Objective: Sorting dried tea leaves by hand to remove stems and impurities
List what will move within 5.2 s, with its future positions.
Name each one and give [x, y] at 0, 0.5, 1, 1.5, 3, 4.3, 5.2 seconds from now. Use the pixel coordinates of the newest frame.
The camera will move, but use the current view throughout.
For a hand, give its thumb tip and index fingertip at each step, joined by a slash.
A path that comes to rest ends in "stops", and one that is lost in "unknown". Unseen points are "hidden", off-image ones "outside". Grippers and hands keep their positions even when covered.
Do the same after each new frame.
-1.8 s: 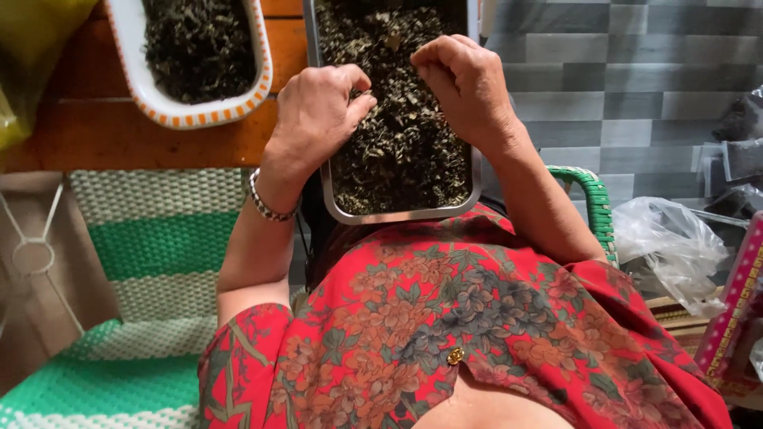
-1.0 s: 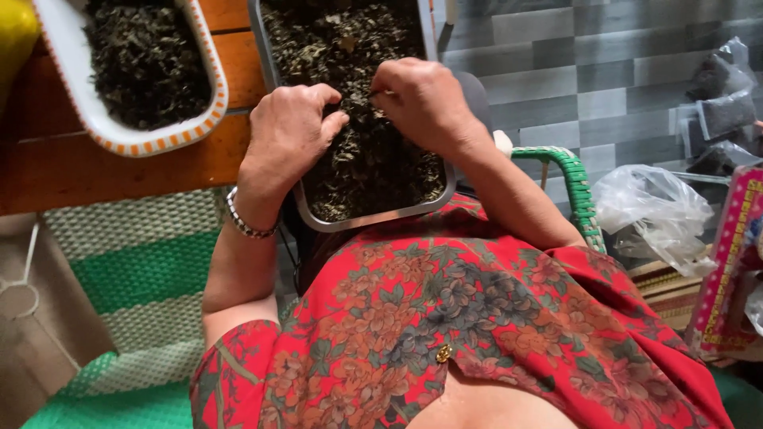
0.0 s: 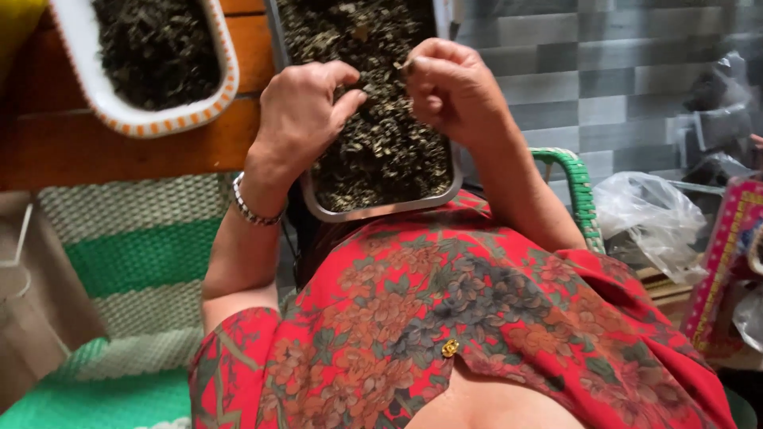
small dried tea leaf fragment: [409, 67] [425, 65] hidden hidden hidden hidden hidden
left hand: [365, 93]/[356, 76] [361, 79]/[351, 65] [348, 85]/[340, 73] [354, 89]/[344, 75] [381, 82]/[378, 86] [366, 78]/[359, 70] [314, 46]/[332, 31]
right hand: [413, 65]/[415, 69] [428, 63]/[426, 60] [407, 73]/[399, 73] [383, 90]/[387, 87] [414, 79]/[418, 77] [398, 75]/[407, 69] [401, 28]/[401, 18]

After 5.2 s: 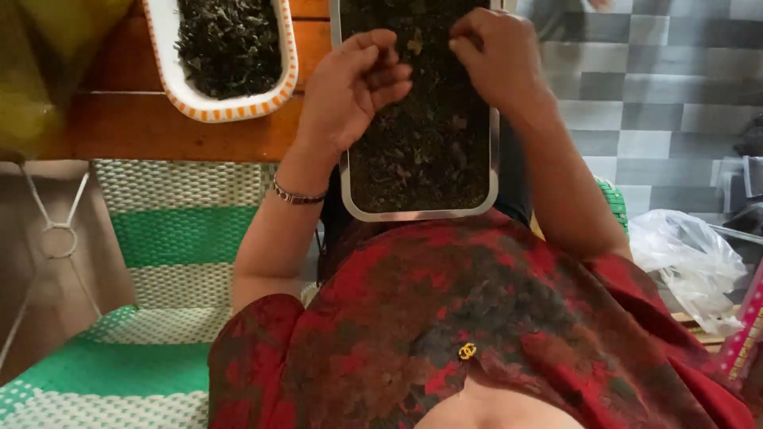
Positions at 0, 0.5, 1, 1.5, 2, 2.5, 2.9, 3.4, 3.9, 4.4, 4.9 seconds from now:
left hand: [371, 49]/[390, 37] [371, 41]/[384, 26] [391, 45]/[406, 34] [380, 41]/[396, 31] [396, 46]/[410, 38] [411, 112]/[402, 95] [400, 110]/[396, 97] [401, 116]/[400, 109] [422, 97]/[422, 95] [401, 48]/[409, 57] [400, 58]/[409, 51]
right hand: [454, 40]/[454, 31] [432, 70]/[433, 68] [440, 59]/[435, 64] [445, 12]/[462, 14] [437, 38]/[452, 46] [449, 50]/[457, 65] [446, 80]/[440, 80] [428, 109]/[435, 102] [451, 73]/[449, 74] [464, 63]/[456, 75] [465, 59]/[461, 60]

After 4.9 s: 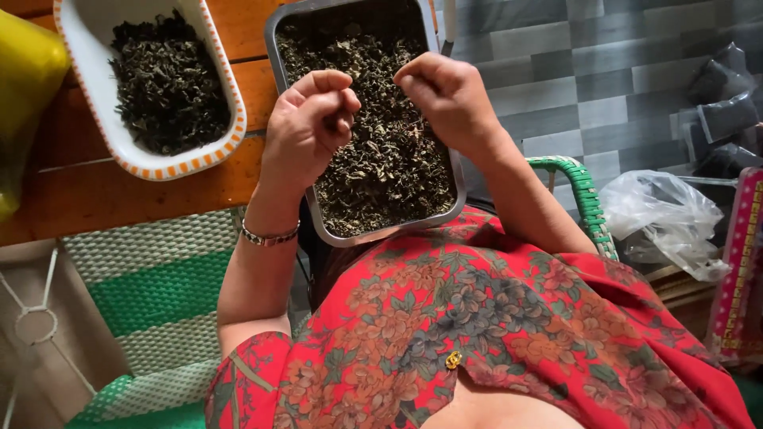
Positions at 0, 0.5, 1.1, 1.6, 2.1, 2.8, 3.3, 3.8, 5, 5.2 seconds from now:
left hand: [339, 94]/[346, 86] [351, 101]/[362, 91] [356, 104]/[364, 96] [355, 117]/[348, 108] [351, 117]/[343, 107] [338, 112]/[328, 94] [326, 117]/[332, 101] [329, 123]/[334, 123] [318, 114]/[314, 97] [321, 113]/[312, 99]
right hand: [402, 82]/[399, 83] [394, 104]/[399, 101] [400, 90]/[406, 91] [412, 82]/[409, 86] [387, 83]/[385, 72] [407, 68]/[398, 62] [374, 91]/[365, 87] [386, 79]/[383, 83] [335, 103]/[325, 83] [350, 92]/[347, 75]

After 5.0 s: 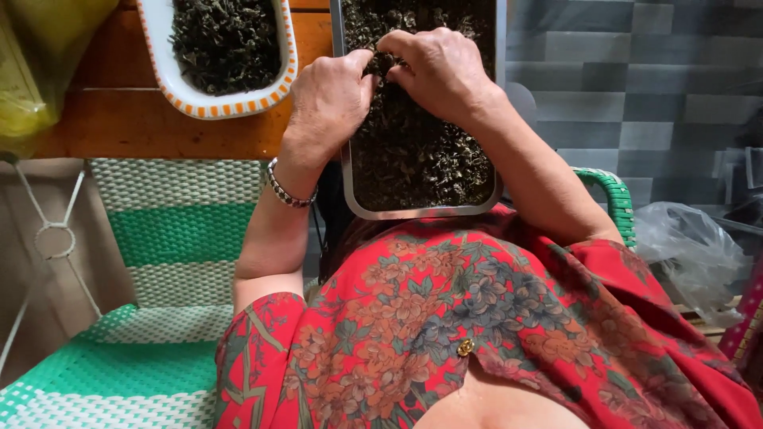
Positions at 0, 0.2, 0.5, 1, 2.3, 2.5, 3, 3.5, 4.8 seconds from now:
left hand: [372, 76]/[371, 58] [374, 76]/[368, 60] [386, 71]/[382, 69] [396, 76]/[393, 62] [395, 100]/[392, 86] [395, 92]/[391, 73] [392, 88]/[387, 70] [399, 116]/[388, 116] [401, 111]/[400, 111]
right hand: [392, 68]/[386, 44] [409, 59]/[409, 40] [437, 56]/[441, 59] [454, 44]/[461, 54] [448, 90]/[439, 85] [471, 20]/[483, 32] [446, 26]/[450, 24] [435, 106]/[435, 109] [458, 96]/[458, 99]

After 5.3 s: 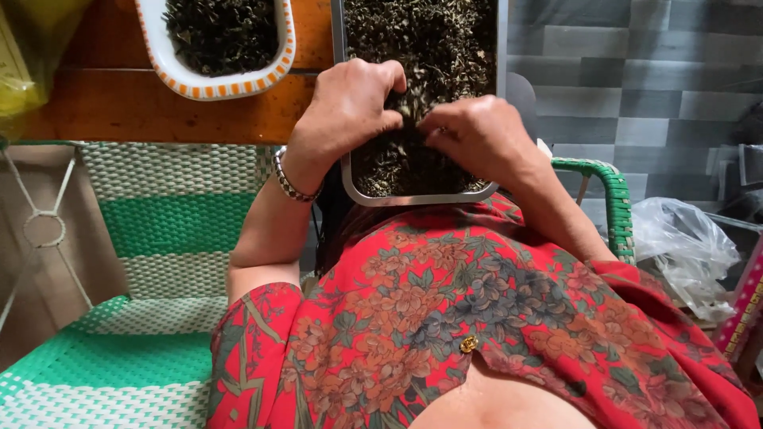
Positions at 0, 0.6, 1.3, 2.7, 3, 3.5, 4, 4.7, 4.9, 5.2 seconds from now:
left hand: [397, 118]/[397, 89] [400, 80]/[385, 64] [402, 55]/[377, 77] [397, 31]/[391, 24] [416, 38]/[405, 19] [401, 57]/[399, 47] [417, 63]/[415, 57] [433, 73]/[428, 73] [428, 67]/[423, 68] [430, 63]/[428, 66]
right hand: [430, 136]/[425, 126] [422, 44]/[440, 10] [477, 70]/[479, 66] [458, 92]/[457, 91] stops

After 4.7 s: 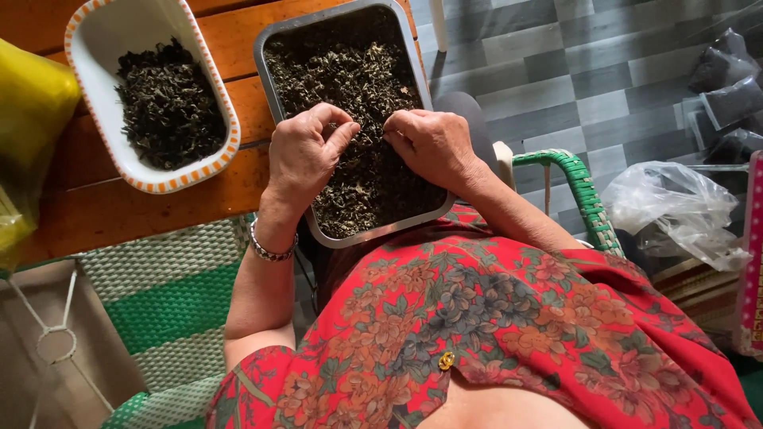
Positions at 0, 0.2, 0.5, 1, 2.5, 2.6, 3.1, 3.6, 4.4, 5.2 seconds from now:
dark dried tea stem: hidden hidden hidden [316, 116] [303, 111] [303, 111] [286, 122] [289, 126] hidden hidden
left hand: [355, 125]/[351, 126] [349, 122]/[346, 123] [351, 118]/[350, 120] [341, 107]/[338, 116] [299, 89]/[299, 103] [299, 89]/[297, 104] [293, 93]/[291, 98] [297, 93]/[305, 81] [306, 101]/[307, 86] [331, 127]/[337, 120]
right hand: [388, 134]/[391, 129] [388, 135]/[390, 130] [388, 135]/[391, 131] [387, 135]/[389, 131] [379, 139]/[384, 126] [380, 138]/[384, 129] [384, 131]/[386, 127] [391, 103]/[384, 115] [374, 109]/[370, 108] [365, 140]/[362, 138]

